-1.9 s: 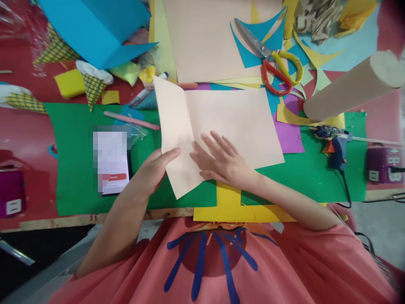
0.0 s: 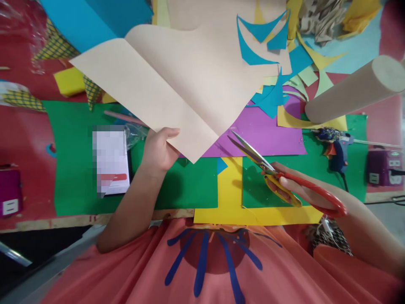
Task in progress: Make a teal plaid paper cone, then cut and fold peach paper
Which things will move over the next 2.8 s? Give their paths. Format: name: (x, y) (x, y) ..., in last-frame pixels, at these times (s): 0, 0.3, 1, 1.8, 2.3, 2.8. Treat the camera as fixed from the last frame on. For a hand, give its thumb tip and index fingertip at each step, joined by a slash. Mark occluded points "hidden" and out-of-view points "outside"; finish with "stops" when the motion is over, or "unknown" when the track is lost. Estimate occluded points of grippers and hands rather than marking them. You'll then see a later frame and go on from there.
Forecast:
large peach paper sheet: (180, 84) (185, 88) (190, 92) stops
scissors with red and yellow handles: hidden (265, 174) (257, 173) stops
left hand: (183, 128)/(175, 107) (184, 134)/(180, 112) (188, 137)/(186, 115) (188, 136)/(182, 115) stops

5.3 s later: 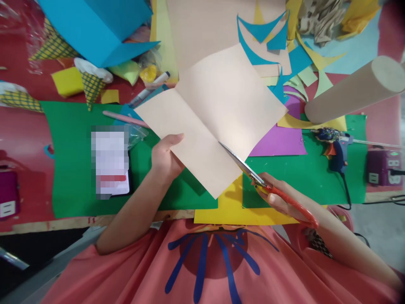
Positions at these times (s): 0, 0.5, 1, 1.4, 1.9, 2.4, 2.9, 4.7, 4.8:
large peach paper sheet: (214, 117) (217, 121) (218, 123) (217, 121) (218, 124) (223, 124) (224, 124) (240, 132) (240, 132)
left hand: (183, 134)/(180, 125) (185, 137)/(185, 123) (186, 140)/(187, 123) (187, 139)/(185, 122) (190, 141)/(190, 124) (193, 144)/(194, 131) (194, 144)/(194, 130) (207, 144)/(195, 122) (208, 143)/(194, 121)

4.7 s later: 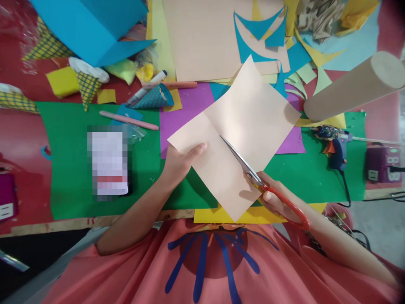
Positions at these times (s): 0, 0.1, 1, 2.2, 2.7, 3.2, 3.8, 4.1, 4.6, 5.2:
large peach paper sheet: (239, 131) (239, 131) (244, 131) (248, 132) (248, 132) (248, 132) (250, 129) (254, 117) stops
peach paper strip: hidden hidden hidden hidden hidden hidden hidden (222, 167) (218, 158) (206, 146)
scissors with red and yellow handles: (257, 179) (257, 179) (256, 176) hidden (252, 170) (252, 170) (251, 168) (251, 165) (271, 88) (249, 91)
left hand: (206, 143)/(193, 121) (207, 143)/(193, 120) (211, 148)/(205, 135) (216, 151)/(212, 140) (216, 151)/(211, 139) (217, 150)/(212, 139) (219, 153)/(214, 144) (218, 151)/(214, 140) (216, 146)/(210, 141) (185, 127)/(196, 132)

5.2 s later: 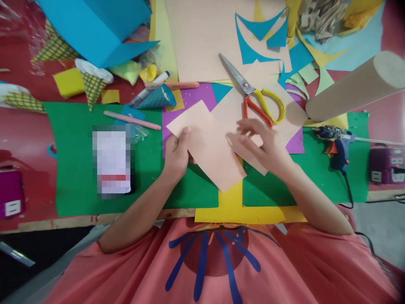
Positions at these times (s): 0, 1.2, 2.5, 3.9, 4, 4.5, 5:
peach paper strip: (208, 145) (242, 150) stops
left hand: (187, 126)/(197, 132) (203, 150)/(207, 146) (224, 168)/(229, 148) (225, 165)/(229, 146) (226, 165)/(230, 146) (226, 165)/(231, 145) (223, 167)/(225, 145)
right hand: (240, 133)/(236, 123) (212, 169)/(220, 155) (229, 149)/(228, 151) (236, 151)/(228, 143) (237, 151)/(228, 142) stops

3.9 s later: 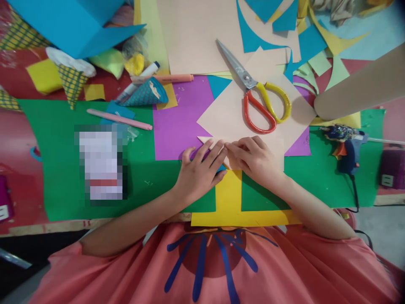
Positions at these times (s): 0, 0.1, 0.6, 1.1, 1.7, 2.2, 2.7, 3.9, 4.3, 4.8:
left hand: (223, 167)/(228, 147) (224, 168)/(228, 147) (224, 168)/(230, 146) (221, 170)/(224, 146) (215, 171)/(219, 145) (211, 171)/(214, 144) (208, 169)/(211, 144) (208, 168)/(210, 142) (207, 165)/(207, 141) (211, 169)/(215, 150)

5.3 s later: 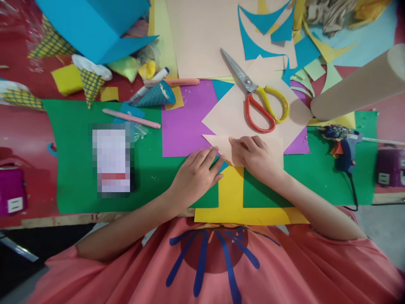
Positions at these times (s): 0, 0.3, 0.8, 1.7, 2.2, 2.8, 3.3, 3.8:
peach paper strip: (246, 150) (245, 151) (246, 151) (246, 150) (247, 150) (270, 97) (222, 123) (211, 110)
left hand: (219, 171)/(222, 157) (221, 177)/(227, 162) (221, 174)/(222, 156) (212, 159)/(209, 142) (213, 147)/(211, 146) (221, 144)/(209, 147) (230, 154)/(234, 161) (222, 148)/(227, 151)
right hand: (238, 151)/(230, 138) (238, 151)/(230, 137) (227, 162)/(230, 138) (231, 167)/(231, 150) (235, 164)/(233, 161) (236, 171)/(232, 158) (232, 144)/(243, 154) (260, 111)/(262, 82)

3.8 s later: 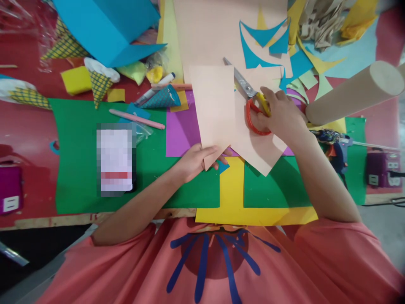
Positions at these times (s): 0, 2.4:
peach paper strip: (215, 112) (223, 133)
left hand: (224, 148)/(229, 152) (217, 157)/(204, 164)

